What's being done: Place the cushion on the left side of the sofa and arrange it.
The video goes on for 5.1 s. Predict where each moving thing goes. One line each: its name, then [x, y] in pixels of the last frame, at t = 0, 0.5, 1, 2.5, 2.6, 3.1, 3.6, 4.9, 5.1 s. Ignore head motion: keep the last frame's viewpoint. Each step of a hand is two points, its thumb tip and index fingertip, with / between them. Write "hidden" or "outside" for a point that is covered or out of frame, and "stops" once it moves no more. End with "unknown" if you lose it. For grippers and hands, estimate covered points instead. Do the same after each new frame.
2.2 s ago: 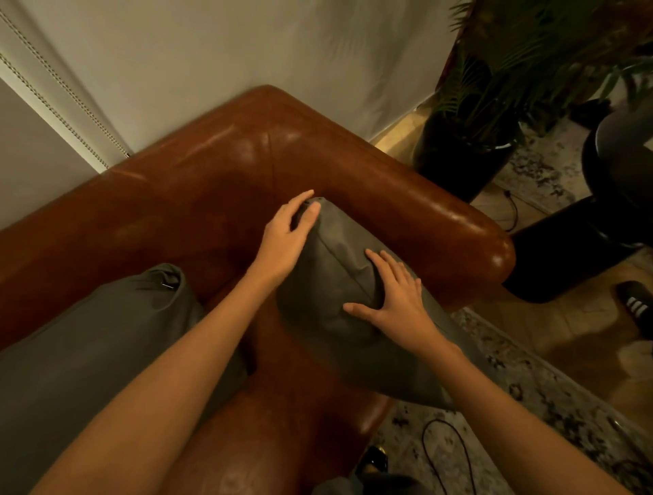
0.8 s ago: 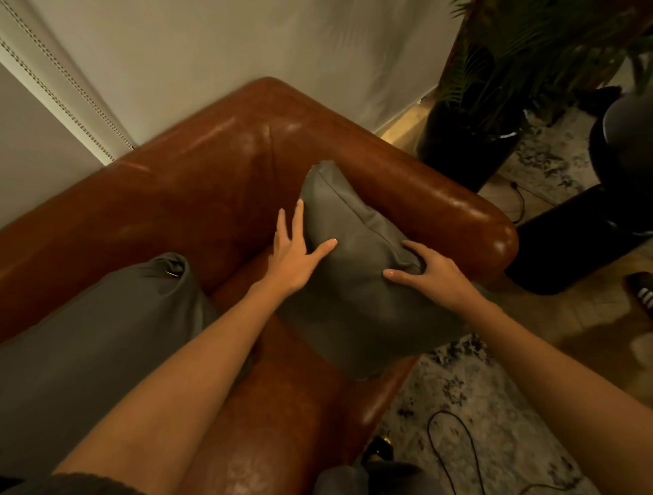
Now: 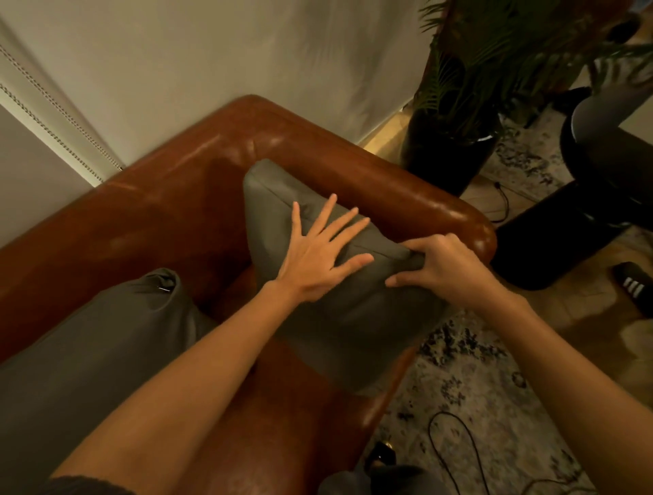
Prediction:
grey square cushion: [347, 281] [358, 288] [345, 285] [352, 271] [351, 275] [354, 277] [351, 285] [342, 286] [340, 287]
left hand: [365, 252]/[364, 214] [306, 218]/[302, 220] [302, 212]/[286, 217] [336, 245]/[334, 214] [331, 248]/[329, 217] [320, 252]/[313, 227] [313, 232]/[311, 204] [300, 189]/[297, 174] [282, 185]/[265, 172]
right hand: [382, 281]/[383, 252] [336, 222]/[364, 179] [378, 326]/[408, 297] [348, 286]/[351, 251] [348, 291]/[351, 256] [371, 285]/[371, 251] [353, 250]/[367, 219] [385, 259]/[400, 246] [396, 275]/[409, 267]

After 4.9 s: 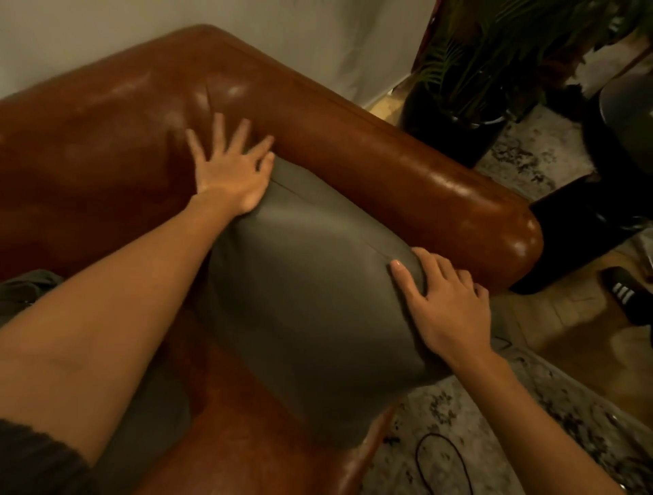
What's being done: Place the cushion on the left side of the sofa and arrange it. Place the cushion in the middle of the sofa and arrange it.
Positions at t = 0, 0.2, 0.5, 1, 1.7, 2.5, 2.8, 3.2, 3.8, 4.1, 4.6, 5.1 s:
grey square cushion: [326, 296] [325, 298] [336, 295] [356, 311] [368, 278] [372, 285] stops
grey zippered cushion: [102, 408] [102, 408] [102, 408] [102, 408] [102, 408] [102, 408] [102, 408] [102, 408] outside outside outside outside
left hand: [272, 156]/[269, 136] [244, 145]/[220, 127] [243, 164]/[247, 185] [263, 231]/[249, 197] [326, 322]/[337, 278] [295, 301]/[248, 258] [227, 341]/[228, 331] [12, 413]/[43, 387] outside outside outside outside
right hand: [399, 264]/[413, 245] [416, 289]/[426, 275] [451, 272]/[465, 303] [426, 310]/[426, 283] [386, 365]/[377, 317] [418, 427]/[386, 400] [411, 454]/[389, 435] [204, 455]/[187, 448] [13, 297]/[18, 285] [42, 296]/[52, 280] [9, 269]/[38, 266] outside

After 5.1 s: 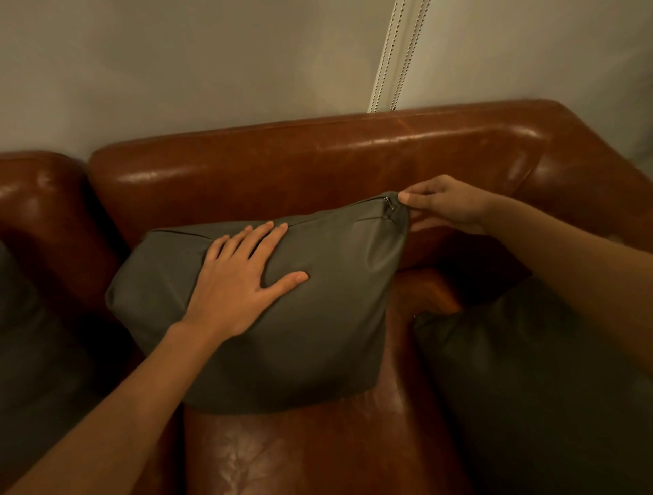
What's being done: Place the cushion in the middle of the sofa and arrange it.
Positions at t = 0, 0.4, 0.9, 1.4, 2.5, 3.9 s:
grey zippered cushion: [270, 311] [270, 311] [269, 309] [261, 306] [262, 305] [343, 281]
left hand: [300, 272]/[283, 225] [306, 268]/[288, 225] [308, 257]/[294, 225] [394, 198]/[389, 204] [386, 198]/[384, 196] [160, 300]/[160, 293]
right hand: [397, 200]/[388, 205] [392, 214]/[396, 199] [410, 186]/[405, 190] [418, 199]/[421, 195] [416, 221]/[420, 199] [168, 287]/[168, 241]

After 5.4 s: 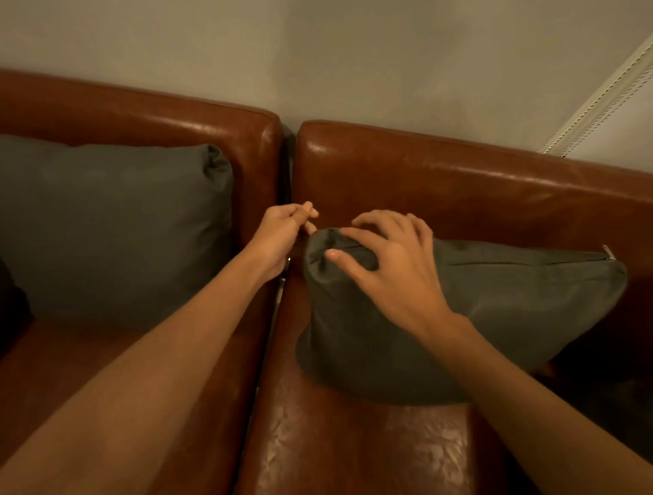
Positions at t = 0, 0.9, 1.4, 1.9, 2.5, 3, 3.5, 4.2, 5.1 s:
grey zippered cushion: [439, 314] [430, 303] [423, 293] [421, 286] [419, 291] [418, 291] [421, 351] [409, 349] [401, 303]
left hand: [310, 202]/[323, 216] [320, 221]/[311, 237] [308, 202]/[303, 218] [372, 253]/[374, 208] [347, 243]/[299, 209] [345, 328]/[311, 301] [344, 323]/[311, 318] [252, 263]/[266, 261] [513, 345]/[503, 263]
right hand: [336, 251]/[342, 232] [318, 198]/[321, 202] [400, 227]/[399, 209] [472, 277]/[466, 241] [506, 278]/[545, 258] [510, 339]/[499, 331] [557, 396]/[563, 365] [603, 343]/[564, 321] [527, 306]/[512, 300]

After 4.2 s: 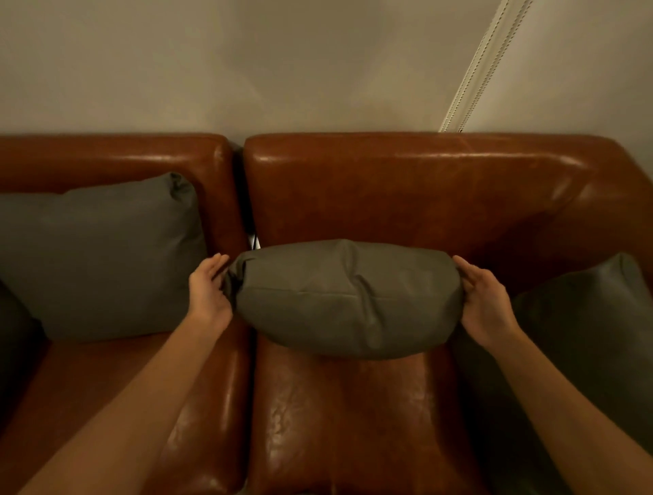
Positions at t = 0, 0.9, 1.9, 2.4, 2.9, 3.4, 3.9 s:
grey zippered cushion: [345, 298] [340, 268] [341, 264] [345, 262] [347, 262] [343, 264] [344, 266]
left hand: [220, 258]/[232, 256] [416, 281]/[405, 225] [409, 279]/[397, 225] [413, 274]/[401, 222] [417, 275]/[404, 223] [415, 273]/[403, 222] [419, 277]/[405, 227]
right hand: [471, 266]/[453, 258] [432, 253]/[424, 250] [414, 250]/[402, 247] [453, 237]/[452, 238] [449, 226]/[444, 228] [445, 210]/[441, 217] [454, 210]/[453, 221]

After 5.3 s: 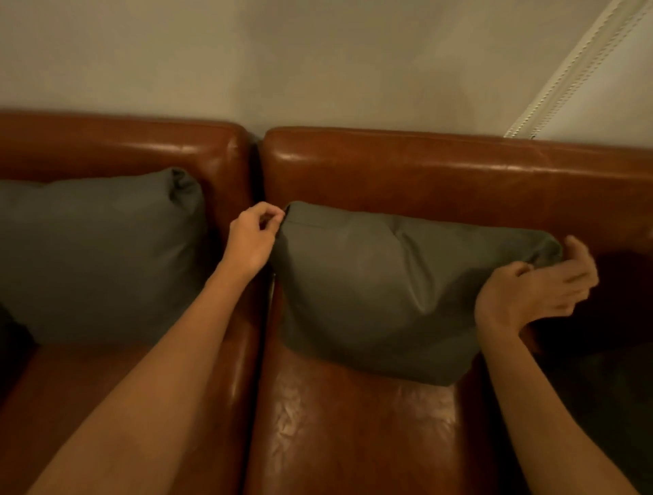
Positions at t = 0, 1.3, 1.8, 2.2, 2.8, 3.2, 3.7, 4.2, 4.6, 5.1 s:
grey zippered cushion: [398, 291] [396, 312] [397, 312] [394, 312] [392, 291] [398, 286] [405, 286] [402, 277] [400, 285] [383, 300]
left hand: [277, 217]/[285, 216] [281, 238]/[297, 240] [289, 233]/[275, 252] [267, 238]/[266, 258] [272, 205]/[269, 226] [359, 244]/[363, 211] [369, 244]/[370, 212] [386, 269]/[393, 228] [326, 248]/[274, 206] [304, 256]/[271, 258]
right hand: [525, 268]/[561, 245] [291, 226]/[292, 224] [293, 212]/[296, 222] [284, 212]/[289, 226] [415, 251]/[415, 228] [477, 245]/[489, 235] [478, 244]/[480, 229] [446, 255]/[446, 224] [502, 260]/[548, 243] [497, 248]/[496, 254]

